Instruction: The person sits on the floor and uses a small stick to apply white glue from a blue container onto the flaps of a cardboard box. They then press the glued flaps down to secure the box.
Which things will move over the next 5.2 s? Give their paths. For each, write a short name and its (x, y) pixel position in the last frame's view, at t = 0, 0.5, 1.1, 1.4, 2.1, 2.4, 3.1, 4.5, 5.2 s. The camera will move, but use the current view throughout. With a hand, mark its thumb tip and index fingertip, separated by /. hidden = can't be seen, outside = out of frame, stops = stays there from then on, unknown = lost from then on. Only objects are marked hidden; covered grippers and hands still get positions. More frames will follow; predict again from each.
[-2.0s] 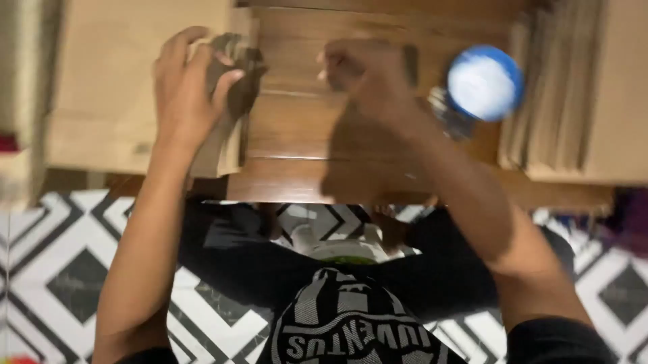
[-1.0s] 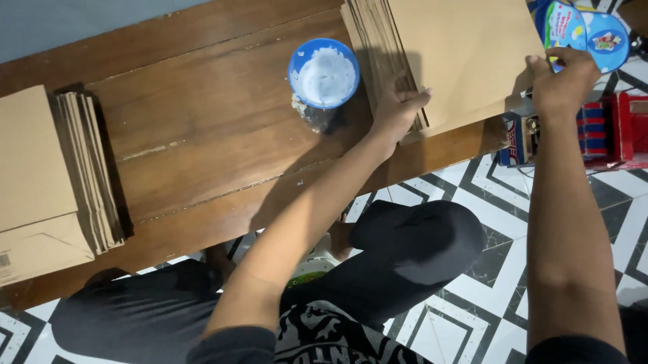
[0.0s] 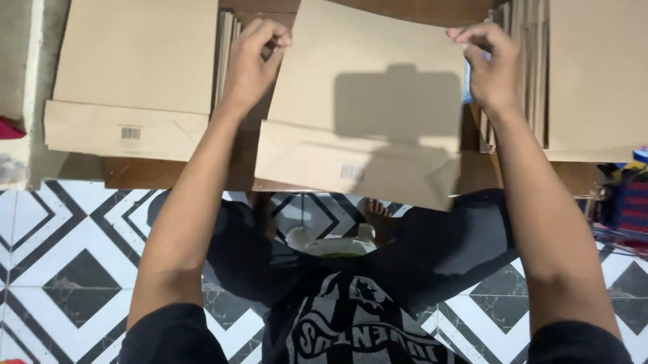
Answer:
brown paper bag: (367, 106) (336, 83) (331, 101) (330, 100) (327, 84) (333, 71) (333, 71) (333, 79) (332, 77)
thin glue stick: hidden hidden hidden hidden (449, 85) (453, 91) (446, 72) (390, 68) (383, 76)
left hand: (278, 48)/(288, 45) (265, 57)/(270, 55) (281, 146)/(283, 145) (281, 154)/(275, 151) (290, 149)/(296, 113) (305, 136)/(306, 99) stops
right hand: (471, 47)/(462, 41) (420, 39)/(407, 31) (379, 167)/(375, 170) (386, 166)/(365, 170) (444, 99)/(446, 84) (447, 103)/(451, 100) (446, 66)/(447, 67) (405, 54)/(407, 54) (397, 64)/(396, 68)

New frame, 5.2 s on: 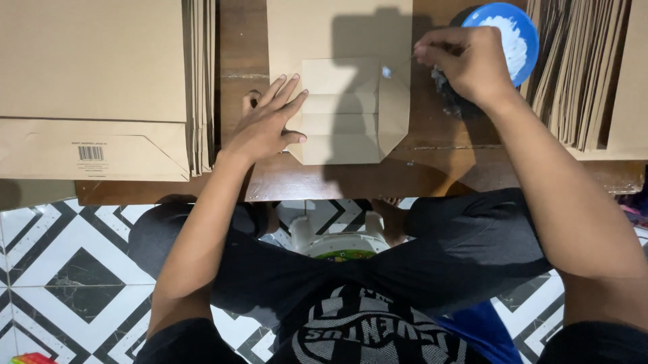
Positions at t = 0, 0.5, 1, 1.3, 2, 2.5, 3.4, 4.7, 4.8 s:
brown paper bag: (339, 71) (329, 76) (329, 79) (325, 80) stops
thin glue stick: (403, 62) (382, 72) (379, 78) (376, 97) (371, 92) (377, 90) (386, 92) stops
left hand: (303, 141)/(306, 93) (277, 147)/(288, 101) (280, 151)/(285, 105) (278, 152)/(283, 106) (277, 150)/(281, 105) (277, 149)/(281, 106) (276, 149)/(281, 106) (271, 147)/(283, 100) (271, 147)/(282, 100)
right hand: (421, 47)/(419, 51) (401, 63)/(400, 59) (398, 69)/(394, 60) (391, 87)/(384, 77) (390, 87)/(380, 78) (393, 83)/(384, 74) (394, 86)/(388, 76) (396, 86)/(392, 87) (396, 82)/(390, 85)

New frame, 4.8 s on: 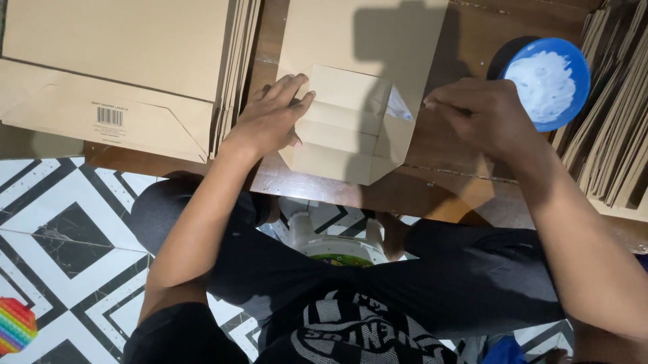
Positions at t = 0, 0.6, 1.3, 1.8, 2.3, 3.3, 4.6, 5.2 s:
brown paper bag: (357, 83) (358, 84) (360, 70) (357, 68) (345, 80) (330, 87) (345, 77) (344, 78)
thin glue stick: (420, 110) (410, 112) (580, 51) (533, 79) (543, 42) (304, 125) (290, 132) (304, 124)
left hand: (291, 141)/(311, 95) (288, 141)/(311, 95) (267, 121)/(310, 89) (283, 118)/(302, 76) (281, 131)/(285, 92) (268, 148)/(277, 93) (267, 136)/(278, 70) (270, 143)/(277, 77)
right hand: (436, 102)/(429, 104) (425, 106)/(421, 108) (601, 35)/(598, 32) (546, 65)/(547, 64) (588, 28)/(586, 28) (322, 128)/(325, 123) (305, 149)/(306, 148) (317, 130)/(320, 135)

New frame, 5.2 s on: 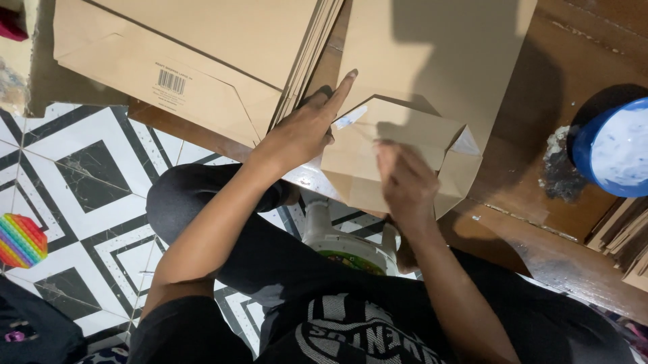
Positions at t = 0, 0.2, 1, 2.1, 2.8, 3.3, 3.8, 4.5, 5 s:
brown paper bag: (425, 96) (422, 97) (417, 103) (409, 107) (414, 104) (415, 109) (436, 109) (454, 104) (459, 108)
thin glue stick: (367, 134) (380, 117) (343, 146) (370, 127) (375, 132) (353, 138) (525, 100) (638, 162) (639, 181)
left hand: (325, 145)/(351, 78) (325, 147)/(350, 79) (319, 137)/(349, 77) (306, 138)/(345, 85) (306, 131)/(350, 82) (315, 135)/(351, 77) (339, 121)/(375, 68) (378, 111)/(402, 67) (382, 114)/(395, 88)
right hand: (379, 144)/(380, 150) (394, 137)/(393, 132) (354, 163)/(353, 166) (387, 144)/(383, 147) (396, 141)/(391, 143) (369, 155)/(366, 157) (572, 123)/(558, 110) (639, 162)/outside (523, 166)/(545, 119)

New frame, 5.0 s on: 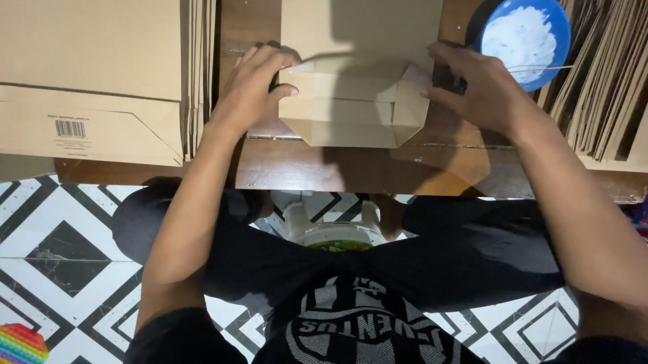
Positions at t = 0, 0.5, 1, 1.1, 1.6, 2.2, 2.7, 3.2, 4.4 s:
brown paper bag: (356, 63) (358, 70) (358, 81) (359, 82) (356, 88) (357, 89) (357, 86) stops
left hand: (295, 94)/(296, 66) (304, 109)/(296, 91) (314, 134)/(324, 105) (314, 134)/(324, 107) (304, 135)/(314, 109) (300, 135)/(313, 110) (298, 137)/(310, 125) (307, 99)/(306, 82) (298, 90)/(300, 80)
right hand: (430, 93)/(432, 45) (416, 123)/(409, 101) (432, 144)/(393, 126) (420, 141)/(394, 125) (412, 152)/(393, 122) (406, 152)/(396, 120) (423, 129)/(420, 89) (401, 107)/(406, 85) (409, 104)/(405, 87)

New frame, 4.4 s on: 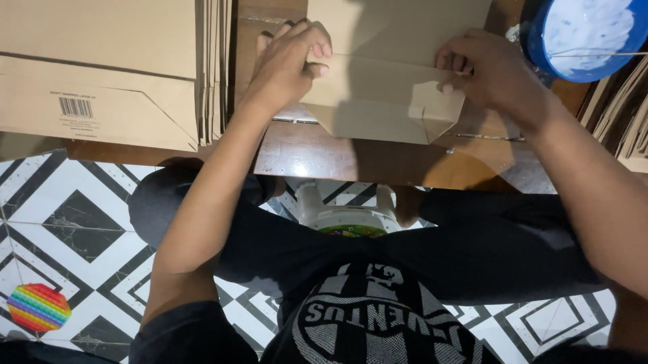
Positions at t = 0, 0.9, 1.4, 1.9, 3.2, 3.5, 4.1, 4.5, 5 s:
brown paper bag: (390, 63) (388, 70) (391, 62) (394, 65) (410, 6) outside outside outside (419, 8)
thin glue stick: (606, 60) (606, 60) (606, 60) (606, 60) (630, 52) (647, 54) outside outside (626, 5)
left hand: (322, 69)/(326, 58) (292, 51)/(307, 48) (322, 61)/(317, 28) (309, 41)/(322, 33) (352, 99)/(355, 37) (363, 97)/(370, 40) (367, 97)/(374, 40) (367, 97)/(373, 42) (358, 99)/(365, 42)
right hand: (445, 89)/(443, 69) (532, 36)/(524, 29) unknown

